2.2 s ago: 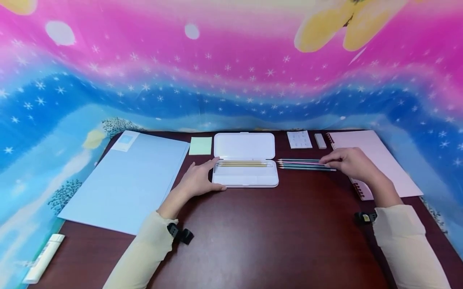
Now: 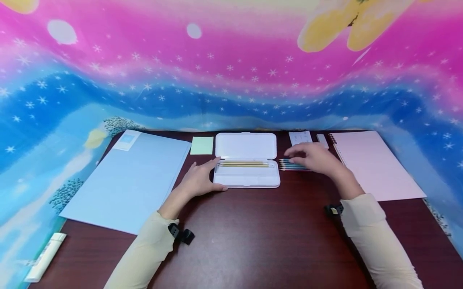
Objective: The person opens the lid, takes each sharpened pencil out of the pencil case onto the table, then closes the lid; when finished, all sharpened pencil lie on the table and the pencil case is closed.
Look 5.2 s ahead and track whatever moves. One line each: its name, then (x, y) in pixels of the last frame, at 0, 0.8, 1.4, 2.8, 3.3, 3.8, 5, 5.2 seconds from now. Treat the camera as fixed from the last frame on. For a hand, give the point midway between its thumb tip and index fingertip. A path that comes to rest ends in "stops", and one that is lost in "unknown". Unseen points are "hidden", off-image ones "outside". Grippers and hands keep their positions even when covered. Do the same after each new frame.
yellow pencil: (245, 165) (244, 170) (245, 171) (309, 168) (309, 172) (309, 172) (313, 175) (313, 175)
right hand: (284, 158) (256, 173) (260, 170) (326, 168) (323, 171) (321, 172) (290, 152) (269, 158)

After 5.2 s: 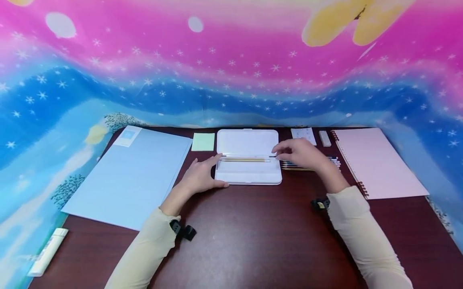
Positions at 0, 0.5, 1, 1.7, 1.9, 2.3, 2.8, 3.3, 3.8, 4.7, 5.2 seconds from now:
yellow pencil: (245, 160) (246, 164) (256, 161) (302, 161) (305, 165) (309, 169) stops
right hand: (271, 155) (256, 167) (269, 160) (317, 162) (321, 165) (321, 168) (321, 170) (323, 171) (323, 171) (322, 165) (288, 140)

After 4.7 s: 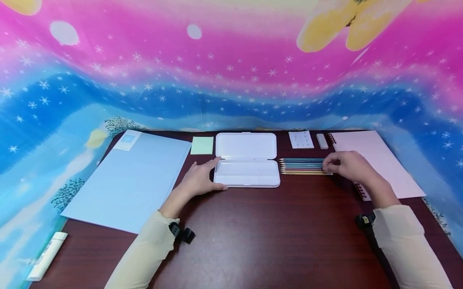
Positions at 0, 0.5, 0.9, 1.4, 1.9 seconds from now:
white plastic pencil case: (247, 161) (247, 161) (247, 161) (247, 172) hidden
right hand: (319, 167) (286, 142) (269, 132) (262, 170) unknown

